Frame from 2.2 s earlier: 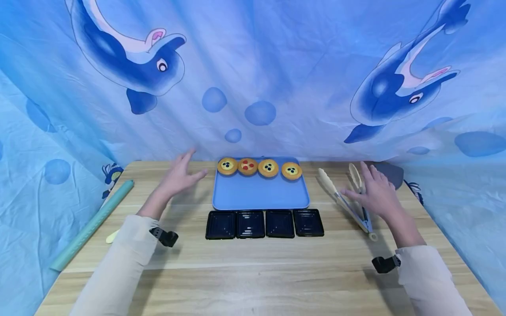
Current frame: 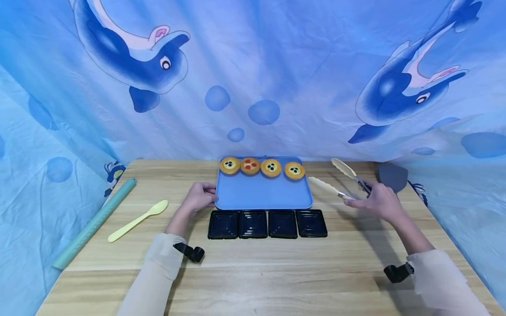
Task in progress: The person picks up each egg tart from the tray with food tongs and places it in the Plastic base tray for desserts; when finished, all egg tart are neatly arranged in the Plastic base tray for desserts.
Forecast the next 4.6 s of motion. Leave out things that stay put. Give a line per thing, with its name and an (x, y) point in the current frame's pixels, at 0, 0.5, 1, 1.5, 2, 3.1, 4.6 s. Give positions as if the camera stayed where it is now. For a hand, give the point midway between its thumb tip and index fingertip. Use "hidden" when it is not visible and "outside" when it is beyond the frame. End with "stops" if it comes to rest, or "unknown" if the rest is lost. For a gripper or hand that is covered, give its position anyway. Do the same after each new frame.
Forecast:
cream-tipped food tongs: (353, 188) (342, 183) (327, 177) (324, 175) (325, 174) (343, 189) (349, 220)
blueberry egg tart: (295, 171) (295, 171) (295, 171) (295, 171) (295, 169) (307, 187) (314, 220)
right hand: (352, 191) (339, 183) (325, 178) (321, 176) (322, 174) (346, 192) (352, 223)

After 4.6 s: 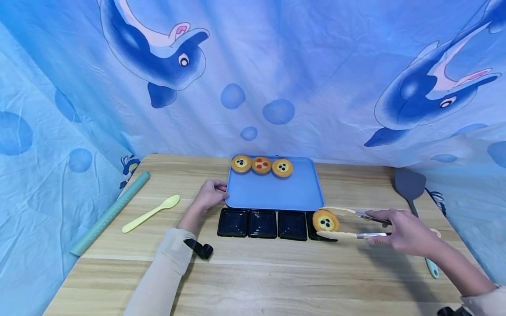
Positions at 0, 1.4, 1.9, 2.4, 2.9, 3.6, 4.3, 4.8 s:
cream-tipped food tongs: (363, 225) (363, 210) (347, 187) (326, 177) (313, 174) (310, 173) (317, 169) (322, 171)
right hand: (365, 228) (365, 211) (349, 188) (325, 177) (312, 174) (308, 174) (314, 171) (320, 173)

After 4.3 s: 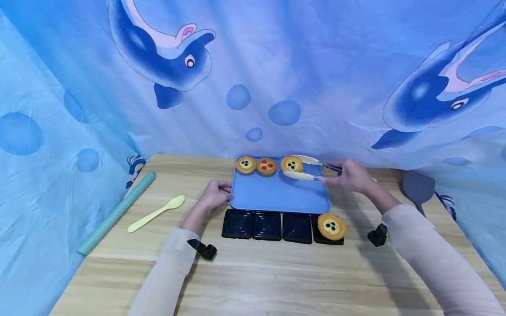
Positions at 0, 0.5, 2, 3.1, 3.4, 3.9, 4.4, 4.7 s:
cream-tipped food tongs: (323, 171) (328, 173) (340, 214) (335, 216) (335, 213) (329, 194) (315, 177) (302, 172)
blueberry egg tart: (292, 165) (295, 169) (302, 214) (299, 223) stops
right hand: (320, 172) (326, 175) (342, 217) (335, 218) (336, 214) (331, 196) (313, 178) (301, 172)

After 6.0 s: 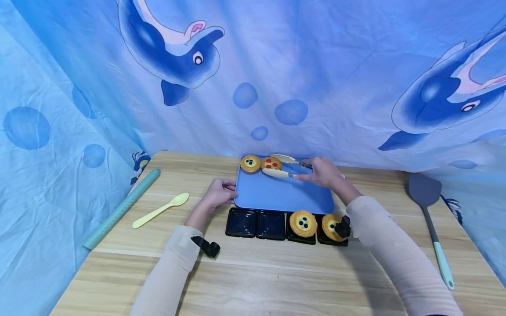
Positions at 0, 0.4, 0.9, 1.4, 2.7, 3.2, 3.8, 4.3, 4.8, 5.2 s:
cream-tipped food tongs: (298, 169) (301, 166) (310, 164) (313, 183) (307, 219) (306, 220) (306, 220) (308, 220) (308, 210) (304, 191)
strawberry egg tart: (271, 164) (273, 162) (279, 160) (279, 179) (273, 220) stops
right hand: (295, 172) (296, 166) (306, 164) (312, 184) (307, 220) (305, 222) (305, 221) (308, 221) (310, 212) (305, 192)

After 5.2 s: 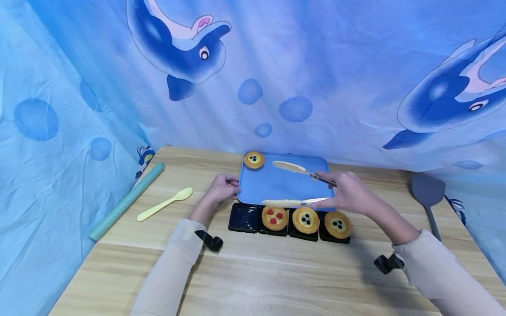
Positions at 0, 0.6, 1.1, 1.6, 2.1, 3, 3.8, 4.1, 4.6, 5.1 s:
cream-tipped food tongs: (308, 188) (292, 163) (283, 163) (279, 165) (283, 162) (287, 179) (286, 197) (281, 205) (276, 212) (276, 212)
blueberry egg tart: (254, 160) (254, 160) (254, 160) (254, 160) (257, 156) (254, 176) (249, 195) (245, 206) (243, 214) (243, 214)
right hand: (309, 190) (290, 163) (280, 164) (276, 166) (280, 163) (285, 180) (286, 199) (281, 207) (274, 213) (274, 214)

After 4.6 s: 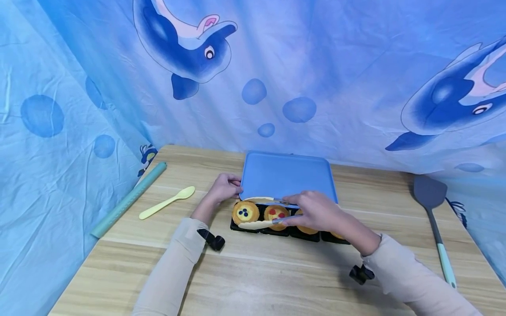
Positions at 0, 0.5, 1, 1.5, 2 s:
cream-tipped food tongs: (279, 212) (279, 212) (288, 205) (333, 192) (381, 198)
right hand: (277, 213) (277, 214) (288, 206) (334, 195) (383, 203)

